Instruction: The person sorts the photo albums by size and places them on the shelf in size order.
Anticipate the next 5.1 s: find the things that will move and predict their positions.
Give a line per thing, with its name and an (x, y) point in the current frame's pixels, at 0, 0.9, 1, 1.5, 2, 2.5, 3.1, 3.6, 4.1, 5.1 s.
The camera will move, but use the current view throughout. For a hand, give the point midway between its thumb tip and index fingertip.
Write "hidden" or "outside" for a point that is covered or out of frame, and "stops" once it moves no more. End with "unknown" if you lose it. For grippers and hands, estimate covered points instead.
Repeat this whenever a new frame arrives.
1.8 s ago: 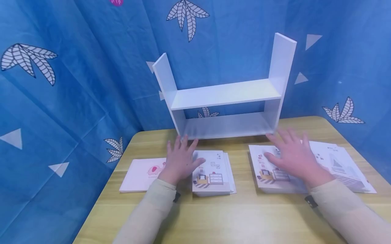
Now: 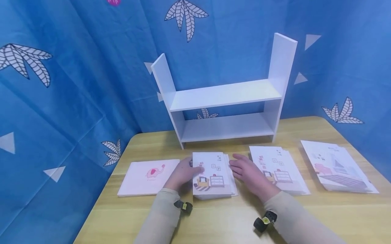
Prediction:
stack of small albums with yellow armchair cover: (212, 175) (216, 170) (216, 170) (215, 165) (215, 160) (212, 153) (205, 146) (199, 129) (198, 125) (195, 126)
left hand: (196, 162) (201, 154) (202, 153) (198, 151) (198, 146) (192, 143) (185, 140) (186, 128) (188, 128) (176, 134)
right hand: (231, 159) (234, 159) (233, 160) (228, 160) (229, 158) (231, 153) (217, 147) (211, 129) (211, 123) (200, 128)

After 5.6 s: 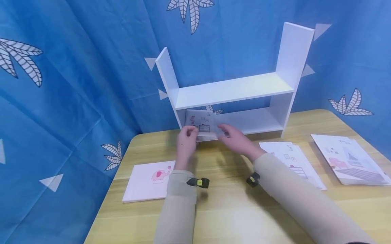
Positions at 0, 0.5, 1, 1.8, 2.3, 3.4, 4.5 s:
stack of medium albums with yellow armchair cover: (291, 163) (291, 163) (286, 165) (268, 167) (260, 161) (235, 136) (227, 119)
left hand: (194, 129) (230, 140) (253, 159) (251, 159) (247, 150) (219, 130) (211, 129)
right hand: (215, 129) (272, 124) (289, 137) (268, 148) (267, 142) (250, 144) (239, 122)

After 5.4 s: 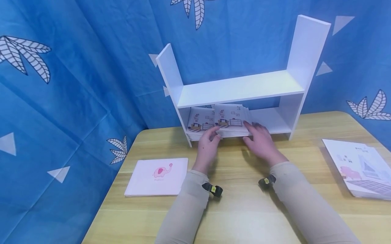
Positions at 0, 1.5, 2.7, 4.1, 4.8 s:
stack of large albums with tent cover: (362, 169) (362, 169) hidden (253, 165) (252, 162)
left hand: (217, 131) (216, 130) (233, 139) (229, 146) (236, 152)

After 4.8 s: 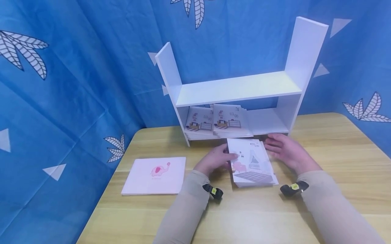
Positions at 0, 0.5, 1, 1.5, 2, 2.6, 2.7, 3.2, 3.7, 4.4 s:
stack of large albums with tent cover: (250, 162) (258, 162) (253, 141) (259, 119) (266, 118) stops
left hand: (234, 151) (242, 153) (237, 136) (243, 117) (247, 109) (250, 116) (251, 118) (251, 121) stops
right hand: (269, 136) (262, 138) (266, 128) (269, 125) (275, 124) (279, 122) (279, 123) (275, 127) stops

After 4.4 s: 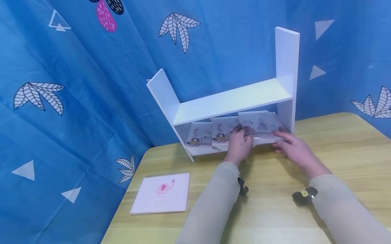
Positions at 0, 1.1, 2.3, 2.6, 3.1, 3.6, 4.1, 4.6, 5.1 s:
wide pink elephant album: (161, 193) (164, 192) (178, 190) (196, 187) (218, 178) (229, 170) (225, 162) (225, 129) (224, 95)
left hand: (249, 131) (153, 178) (163, 184) (175, 181) (188, 172) (201, 168) (192, 157) (189, 124) (191, 93)
right hand: (273, 136) (253, 140) (239, 165) (235, 172) (241, 161) (246, 156) (244, 146) (246, 112) (239, 76)

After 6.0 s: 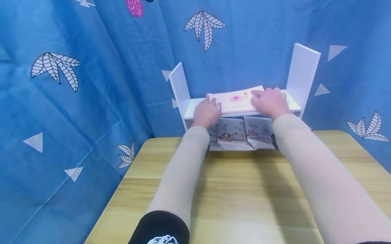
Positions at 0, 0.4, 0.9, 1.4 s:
right hand: (251, 92) (252, 92) (254, 93) (251, 103)

